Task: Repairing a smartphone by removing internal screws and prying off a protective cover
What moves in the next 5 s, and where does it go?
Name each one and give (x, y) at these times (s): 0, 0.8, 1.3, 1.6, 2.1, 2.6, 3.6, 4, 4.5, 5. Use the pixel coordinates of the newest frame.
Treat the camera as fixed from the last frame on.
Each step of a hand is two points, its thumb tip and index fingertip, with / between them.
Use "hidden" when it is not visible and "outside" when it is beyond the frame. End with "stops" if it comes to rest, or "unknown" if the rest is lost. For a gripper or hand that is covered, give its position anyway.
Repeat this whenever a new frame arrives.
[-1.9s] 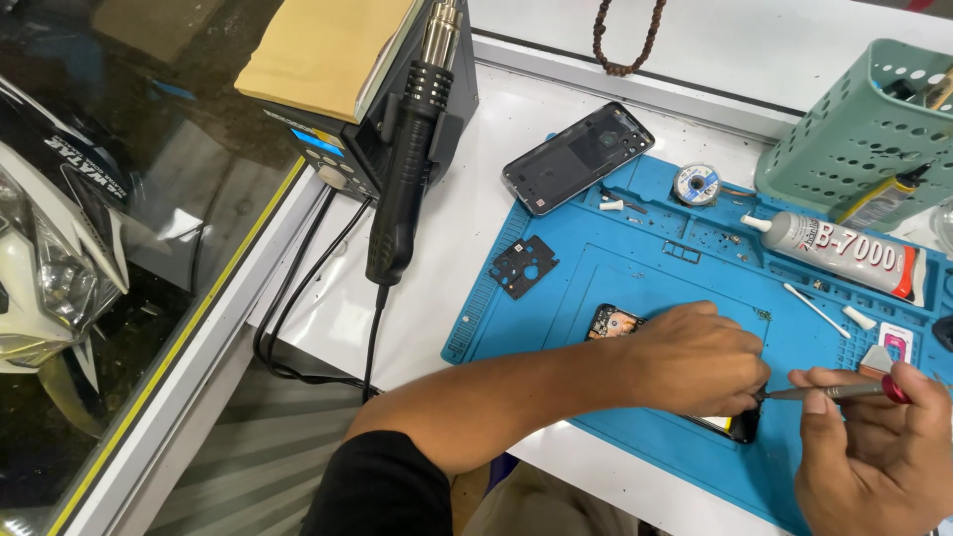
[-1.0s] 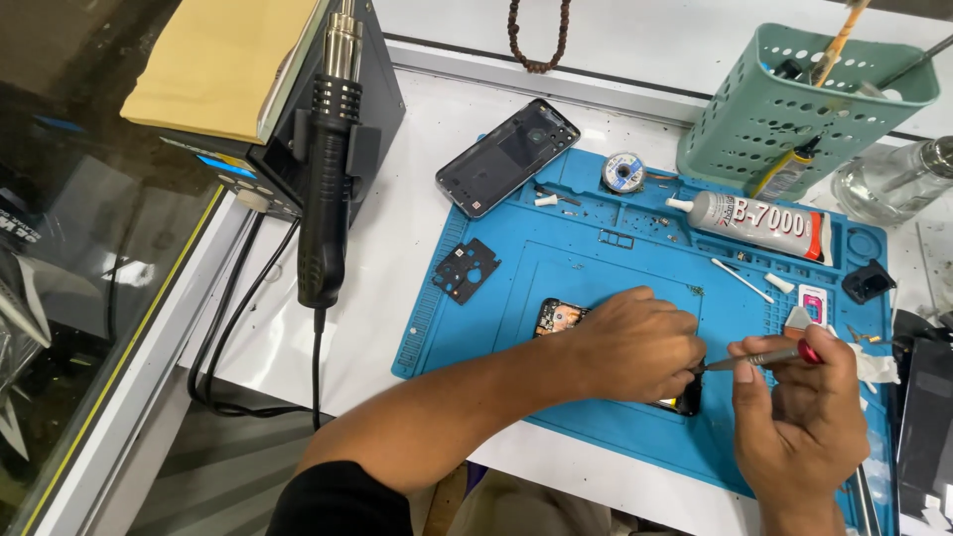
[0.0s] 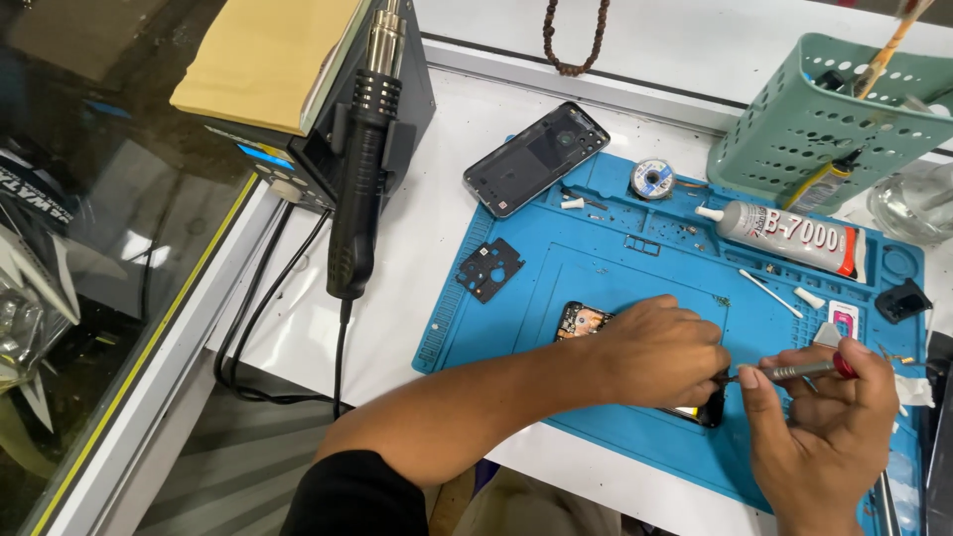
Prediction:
silver precision screwdriver with red cap: (795, 371) (787, 375) (784, 371) (784, 372) (795, 375) (794, 362) (807, 373) (806, 374) (819, 378) (830, 381)
left hand: (705, 382)/(691, 375) (707, 369)/(688, 376) (708, 377)/(697, 377) (711, 379)/(701, 377) (714, 385)/(697, 381) (709, 363)/(709, 370) (707, 379)/(689, 383) (703, 382)/(687, 382) (700, 378)/(688, 383) (709, 390)/(691, 382)
right hand: (748, 375)/(842, 345) (751, 380)/(833, 347) (750, 376)/(826, 343) (753, 376)/(828, 341) (757, 378)/(854, 348) (805, 358)/(795, 349) (774, 362)/(865, 341) (774, 368)/(866, 346) (788, 370)/(891, 352) (801, 369)/(909, 355)

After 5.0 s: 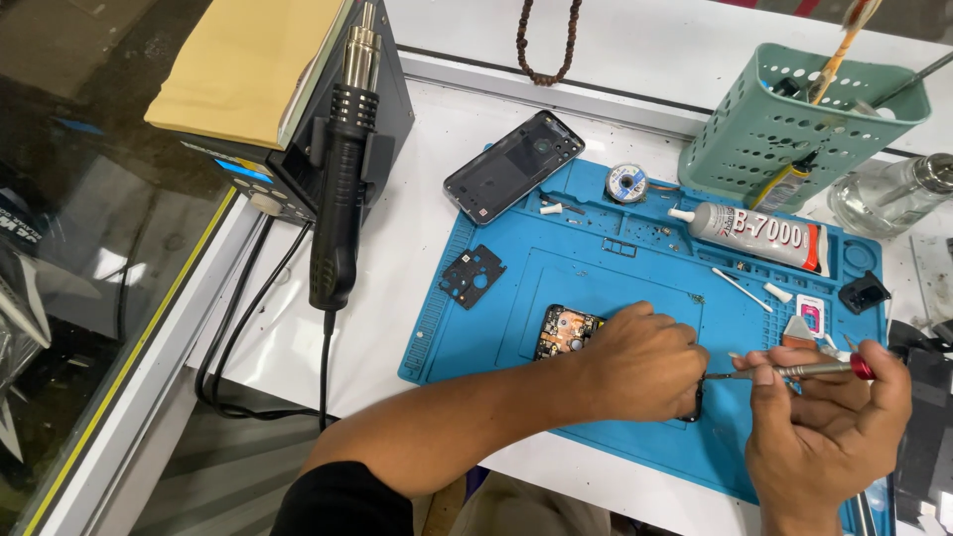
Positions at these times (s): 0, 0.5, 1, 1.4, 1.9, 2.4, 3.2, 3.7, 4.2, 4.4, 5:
silver precision screwdriver with red cap: (794, 371) (797, 371) (799, 372) (797, 372) (798, 371) (807, 374) (807, 372) (807, 372) (805, 370) (804, 370) (774, 377)
left hand: (686, 385)/(668, 378) (678, 375)/(672, 376) (682, 379)/(672, 375) (679, 376)/(671, 375) (665, 380)/(675, 369) (671, 344)/(679, 360) (577, 264)/(596, 254) (568, 255)/(584, 250) (570, 260)/(582, 260) (578, 266)/(586, 264) (678, 414)/(702, 364)
right hand: (768, 361)/(862, 343) (773, 359)/(871, 346) (772, 362)/(869, 344) (771, 362)/(866, 343) (772, 360)/(868, 341) (785, 359)/(886, 345) (780, 359)/(883, 344) (785, 358)/(885, 344) (784, 363)/(876, 343) (785, 363)/(878, 343) (755, 369)/(820, 333)

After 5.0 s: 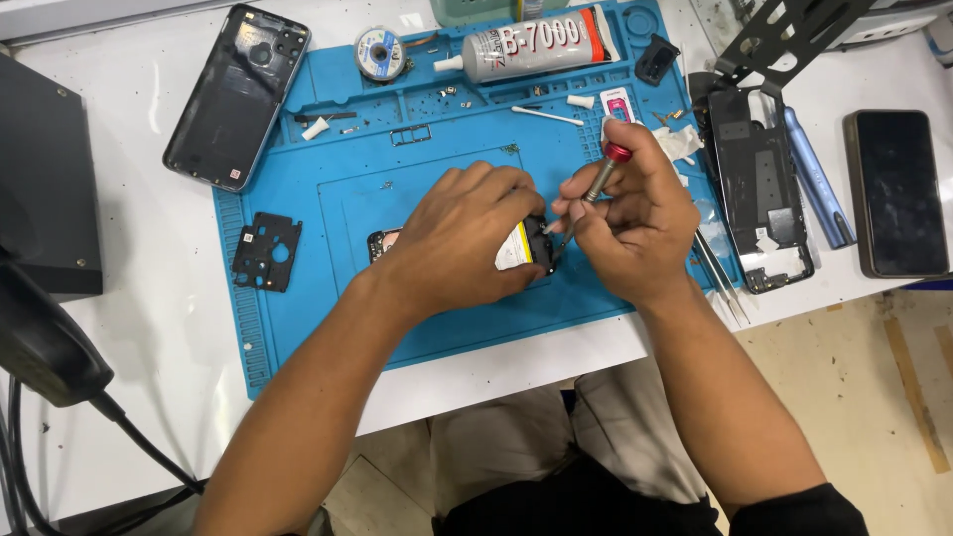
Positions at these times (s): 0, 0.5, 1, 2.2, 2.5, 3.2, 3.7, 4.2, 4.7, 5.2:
silver precision screwdriver with red cap: (591, 195) (602, 170) hidden (590, 185) stops
left hand: (536, 273)/(534, 215) (537, 279)/(534, 217) (542, 278)/(535, 225) (543, 254)/(539, 214) (543, 256)/(542, 212) (540, 250)/(539, 220) (536, 249)/(535, 218) (547, 239)/(536, 216) (546, 233)/(536, 219) (548, 230)/(535, 219)
right hand: (575, 196)/(608, 129) (585, 173)/(638, 111) (551, 203)/(565, 157) (557, 198)/(586, 137) (559, 195)/(592, 134) (570, 187)/(601, 132) (578, 182)/(618, 121) (580, 184)/(617, 125) (576, 193)/(612, 137) (570, 202)/(610, 140)

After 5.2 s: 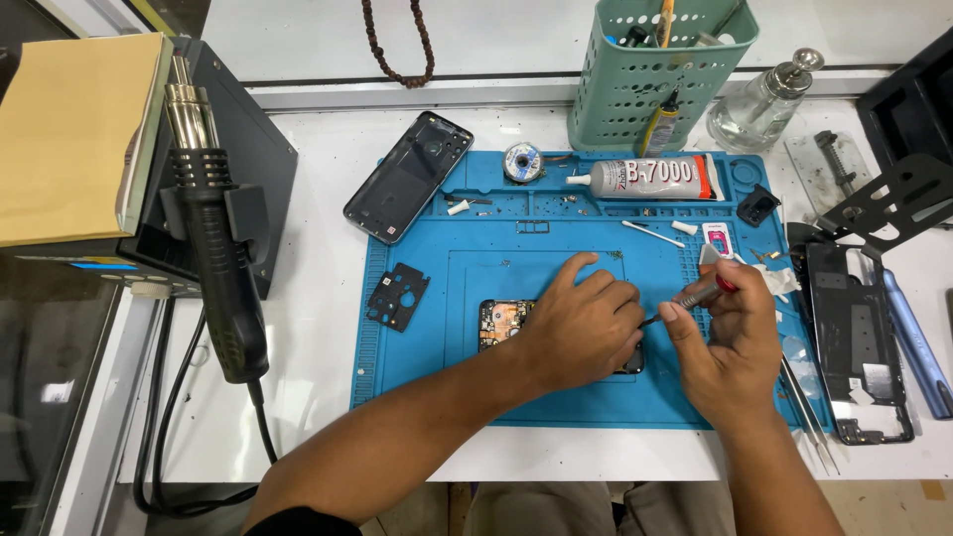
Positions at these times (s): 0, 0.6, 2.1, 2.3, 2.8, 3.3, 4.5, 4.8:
left hand: (642, 333)/(631, 321) (641, 330)/(634, 320) (629, 315)/(626, 325) (633, 313)/(626, 328) (642, 318)/(626, 325) stops
right hand: (669, 313)/(718, 269) (675, 316)/(711, 279) (663, 314)/(721, 268) (669, 312)/(718, 267) (672, 312)/(712, 266) (678, 308)/(718, 260) (691, 308)/(737, 256) (692, 309)/(741, 258)

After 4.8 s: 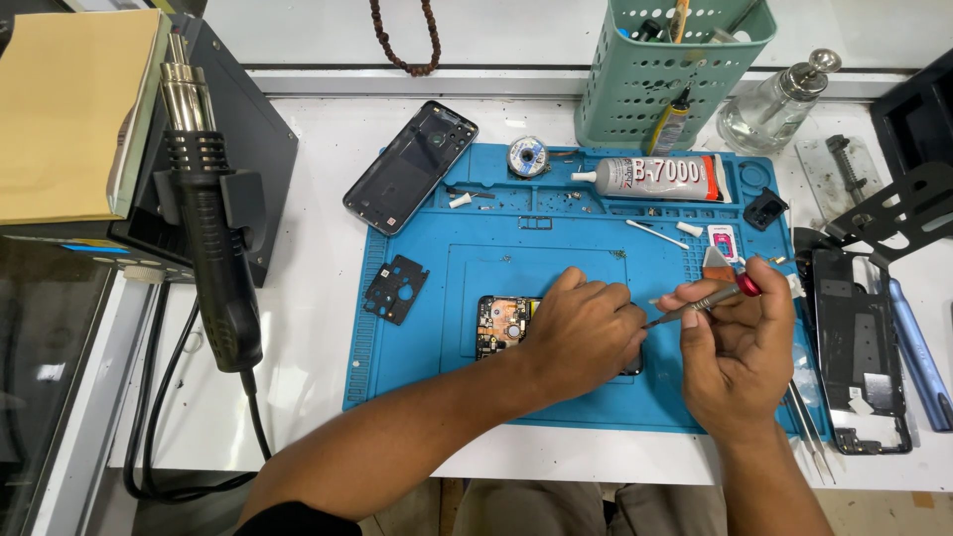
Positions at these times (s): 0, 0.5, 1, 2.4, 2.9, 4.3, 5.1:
silver precision screwdriver with red cap: (701, 304) (706, 303) (718, 301) (711, 290) (697, 293) (714, 287) (693, 312)
left hand: (638, 321)/(624, 334) (635, 321)/(621, 332) (633, 318)/(619, 340) (635, 341)/(618, 326) (637, 340)/(619, 325) (507, 253)/(511, 256) (614, 373)/(630, 305)
right hand: (694, 313)/(747, 263) (700, 311)/(757, 262) (715, 301)/(779, 253) (708, 292)/(768, 241) (699, 299)/(738, 251) (722, 286)/(777, 243) (687, 315)/(720, 257)

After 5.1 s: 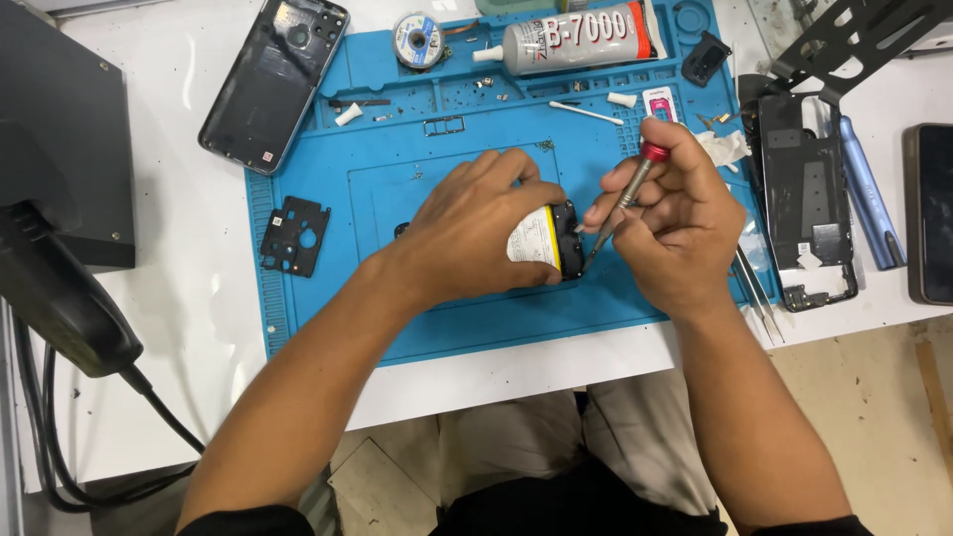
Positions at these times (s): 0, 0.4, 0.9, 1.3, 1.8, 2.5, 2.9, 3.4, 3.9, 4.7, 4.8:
silver precision screwdriver with red cap: (624, 201) (616, 232) (597, 243) (601, 247) (604, 241) (612, 235) (605, 241) (617, 244) stops
right hand: (618, 205)/(645, 130) (603, 239)/(632, 178) (588, 268)/(603, 229) (576, 267)/(603, 219) (596, 261)/(608, 203) (602, 248)/(622, 193) (598, 262)/(615, 206) (614, 250)/(632, 214) (622, 225)/(641, 194) (636, 228)/(641, 195) (627, 238)/(636, 203)

